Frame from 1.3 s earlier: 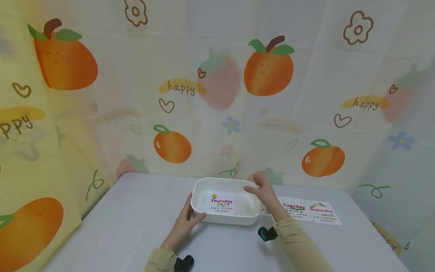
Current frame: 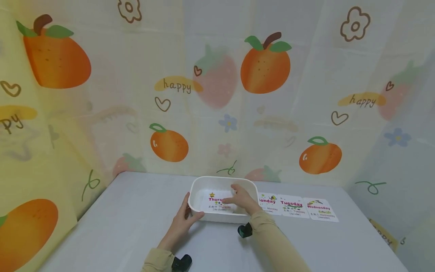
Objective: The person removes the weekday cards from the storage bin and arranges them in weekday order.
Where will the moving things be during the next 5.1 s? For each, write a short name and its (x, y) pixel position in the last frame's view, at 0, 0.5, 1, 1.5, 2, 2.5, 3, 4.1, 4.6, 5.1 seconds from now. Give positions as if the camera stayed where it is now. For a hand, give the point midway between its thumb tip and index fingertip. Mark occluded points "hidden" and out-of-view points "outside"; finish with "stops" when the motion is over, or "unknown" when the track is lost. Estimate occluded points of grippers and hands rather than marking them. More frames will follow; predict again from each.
Thursday card: (220, 202) (219, 202) (219, 203) (220, 204) (221, 204) (225, 201) (226, 198) (238, 201) (264, 221) (275, 232)
right hand: (223, 193) (224, 195) (223, 197) (224, 199) (224, 200) (228, 195) (230, 190) (244, 191) (268, 209) (278, 219)

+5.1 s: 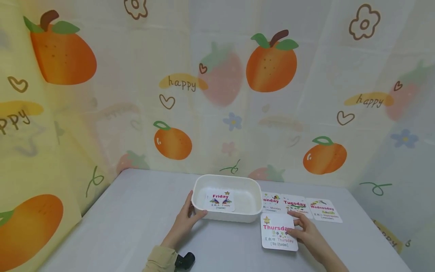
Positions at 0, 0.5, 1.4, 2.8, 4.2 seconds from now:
right hand: (282, 219) (279, 220) (277, 220) (278, 219) (235, 186)

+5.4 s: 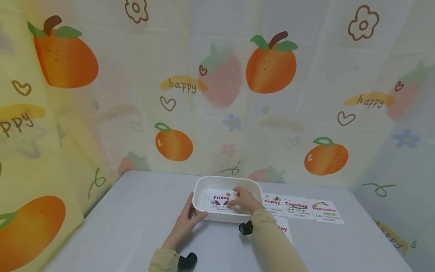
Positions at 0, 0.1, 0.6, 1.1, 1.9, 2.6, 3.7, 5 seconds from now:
Friday card: (222, 201) (221, 201) (221, 201) (222, 203) (224, 202) (225, 196) (236, 194) (295, 234)
right hand: (226, 196) (226, 196) (226, 197) (225, 199) (226, 200) (229, 190) (241, 184) (298, 221)

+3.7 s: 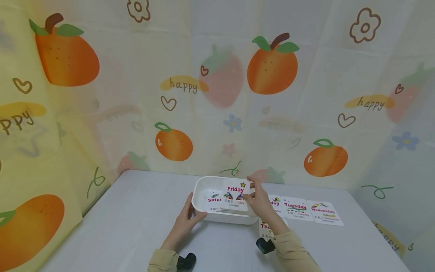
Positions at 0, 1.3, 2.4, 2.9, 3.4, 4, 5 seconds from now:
Friday card: (236, 194) (294, 235) (308, 236) stops
right hand: (241, 185) (298, 221) (311, 225) stops

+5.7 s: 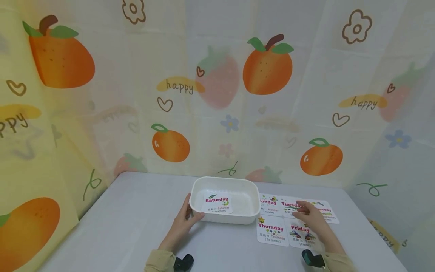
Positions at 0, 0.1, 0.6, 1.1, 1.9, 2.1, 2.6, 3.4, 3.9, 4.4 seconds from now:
right hand: (290, 207) (285, 204) (263, 192) (242, 189) (227, 194) (225, 196) (223, 197) (219, 199) stops

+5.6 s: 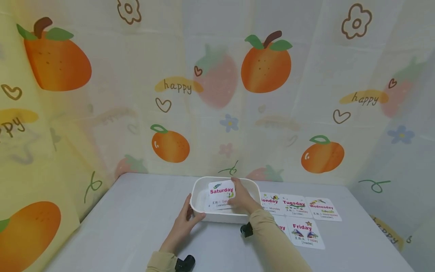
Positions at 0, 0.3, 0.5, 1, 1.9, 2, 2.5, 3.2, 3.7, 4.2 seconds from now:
Saturday card: (222, 194) (223, 193) (224, 193) (231, 195) (251, 198) (255, 199) (270, 203) (308, 217) (327, 227) (337, 230)
right hand: (226, 189) (228, 186) (228, 185) (234, 186) (259, 193) (263, 194) (280, 199) (317, 212) (338, 221) (346, 225)

